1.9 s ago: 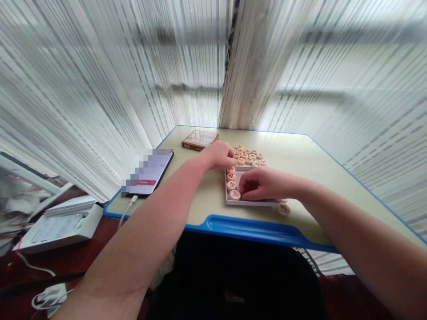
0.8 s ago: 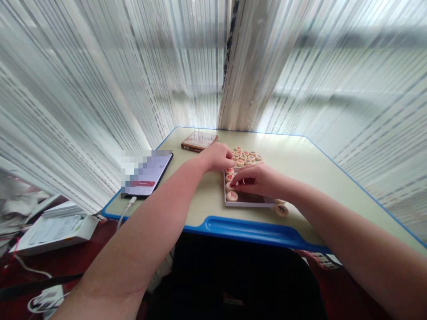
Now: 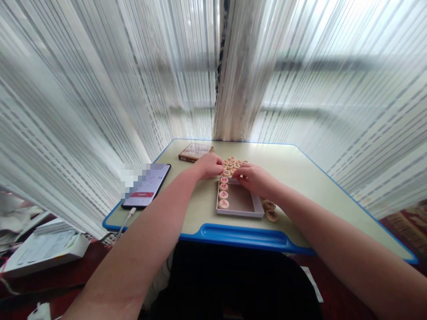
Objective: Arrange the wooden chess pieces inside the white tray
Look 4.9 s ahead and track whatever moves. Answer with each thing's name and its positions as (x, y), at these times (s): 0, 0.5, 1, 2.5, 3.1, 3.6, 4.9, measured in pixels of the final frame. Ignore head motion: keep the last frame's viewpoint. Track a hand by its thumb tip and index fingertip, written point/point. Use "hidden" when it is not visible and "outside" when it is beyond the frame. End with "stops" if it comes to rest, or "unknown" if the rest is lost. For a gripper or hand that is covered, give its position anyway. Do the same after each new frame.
round wooden chess piece: hidden (235, 171) (235, 171) (232, 184) stops
left hand: (219, 169)/(221, 174) (222, 170)/(223, 174) (226, 174)/(223, 178) (223, 164)/(221, 174) (223, 169)/(220, 176) stops
right hand: (239, 177)/(232, 179) (238, 172)/(231, 174) (237, 172)/(232, 172) (232, 183)/(232, 183) (231, 186)/(230, 184) (234, 184)/(231, 182) (244, 172)/(244, 173)

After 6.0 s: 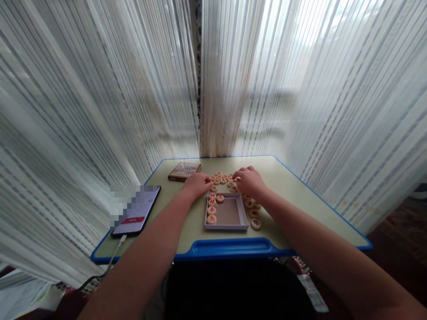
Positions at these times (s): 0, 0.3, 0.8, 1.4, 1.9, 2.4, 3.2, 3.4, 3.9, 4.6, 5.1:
round wooden chess piece: hidden hidden hidden hidden (216, 175) (221, 178) (222, 181) (221, 181) (220, 190) (219, 195) (219, 196)
round wooden chess piece: hidden hidden hidden hidden hidden hidden (217, 173) (217, 173) (208, 166) (209, 166) (219, 175)
left hand: (212, 183)/(210, 183) (212, 181)/(212, 176) (211, 173)/(213, 171) (213, 180)/(216, 179) (218, 176)/(219, 173) (225, 175)/(224, 177) (223, 177)/(223, 173) (222, 176)/(223, 173) (214, 163)/(214, 166) (215, 165)/(214, 167) (223, 176)/(224, 179)
right hand: (238, 179)/(232, 179) (233, 180)/(228, 181) (231, 180)/(226, 181) (229, 182)/(224, 183) (227, 181)/(222, 177) (223, 182)/(223, 176) (226, 184)/(222, 182) (224, 183)/(223, 179) (221, 193)/(224, 187) (224, 198)/(221, 192) (224, 180)/(222, 173)

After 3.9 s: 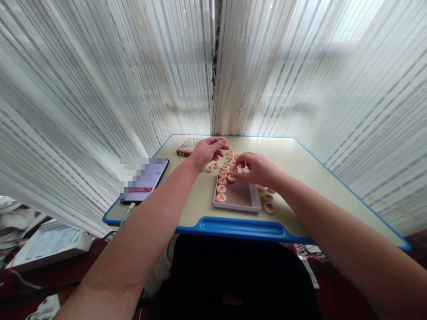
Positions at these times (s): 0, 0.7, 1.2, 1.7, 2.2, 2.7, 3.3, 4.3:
round wooden chess piece: (222, 142) (223, 143) (233, 153) (237, 161) (239, 182) (237, 181) (236, 186) (234, 185)
left hand: (229, 140)/(228, 144) (230, 141)/(229, 145) (238, 155)/(238, 158) (239, 155)/(238, 162) (231, 158)/(233, 159) (226, 169)/(236, 166) (227, 172)/(238, 169) (230, 175)/(235, 174)
right hand: (233, 174)/(237, 167) (236, 179)/(234, 172) (238, 159)/(237, 152) (238, 165)/(238, 161) (242, 184)/(243, 183) (240, 182)/(238, 180) (240, 188)/(238, 186) (238, 185)/(237, 184)

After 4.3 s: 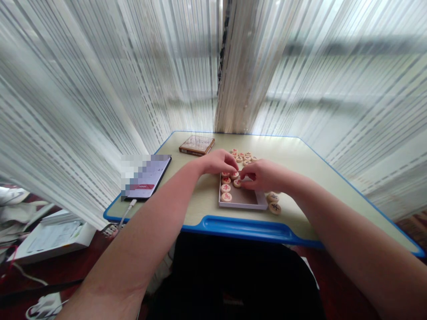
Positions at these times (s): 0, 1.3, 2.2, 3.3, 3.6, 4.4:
round wooden chess piece: hidden hidden hidden hidden (233, 153) (240, 157)
left hand: (234, 173)/(239, 172) (231, 169)/(238, 170) (222, 159)/(232, 159) (220, 158)/(229, 159) (231, 154)/(235, 154) (246, 152)/(241, 157)
right hand: (242, 183)/(241, 182) (237, 185)/(245, 184) (248, 157)/(243, 157) (251, 162)/(249, 159) (254, 154)/(254, 151) (243, 161)/(242, 156)

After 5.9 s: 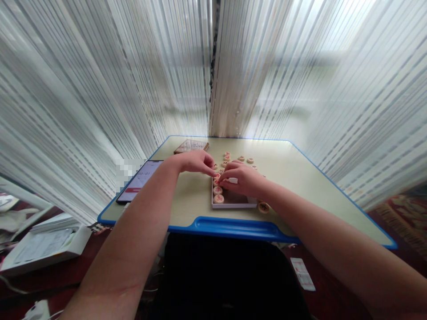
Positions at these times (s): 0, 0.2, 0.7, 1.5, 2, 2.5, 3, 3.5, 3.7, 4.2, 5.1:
white tray: (234, 191) (234, 191) (234, 191) (234, 191) (234, 191) (233, 191) (232, 182) stops
round wooden chess piece: hidden hidden hidden (251, 176) (250, 174) (248, 173) (241, 177) (235, 180) (238, 183) (233, 185) (228, 184)
left hand: (214, 177)/(210, 175) (214, 182)/(206, 176) (216, 176)/(208, 174) (222, 162)/(215, 169) (216, 159)/(213, 169) (221, 164)/(208, 179) (221, 157)/(211, 173) (220, 156)/(210, 170) (219, 154)/(209, 167) stops
right hand: (220, 183)/(218, 183) (221, 183)/(219, 183) (230, 176)/(224, 175) (251, 169)/(249, 170) (251, 179)/(249, 176) (242, 177)/(245, 178) (241, 169)/(242, 167) (241, 185)/(232, 181) (240, 185)/(236, 182) (239, 186)/(235, 184) (231, 186)/(234, 185)

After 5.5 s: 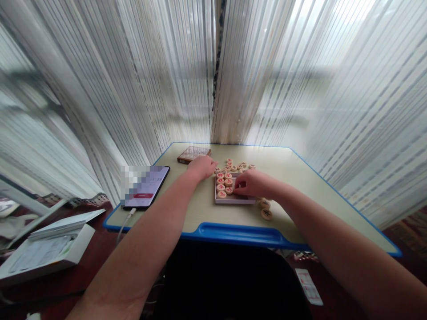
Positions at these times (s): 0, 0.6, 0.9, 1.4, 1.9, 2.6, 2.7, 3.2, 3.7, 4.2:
round wooden chess piece: hidden hidden hidden (254, 172) (252, 174) (229, 188) stops
left hand: (218, 162)/(212, 170) (218, 161)/(212, 169) (221, 160)/(213, 169) (222, 159)/(214, 166) (231, 164)/(221, 170) (231, 164)/(219, 171) (231, 164)/(219, 171) (230, 163)/(219, 171) (230, 164)/(219, 172) (217, 164)/(221, 164)
right hand: (236, 191)/(238, 193) (244, 173)/(243, 174) (255, 169)/(251, 168) (253, 172)/(255, 173) (250, 175)/(253, 175) (231, 190)/(231, 191) (230, 190)/(230, 191) (229, 189)/(228, 189) (231, 183)/(228, 182) (242, 169)/(235, 168)

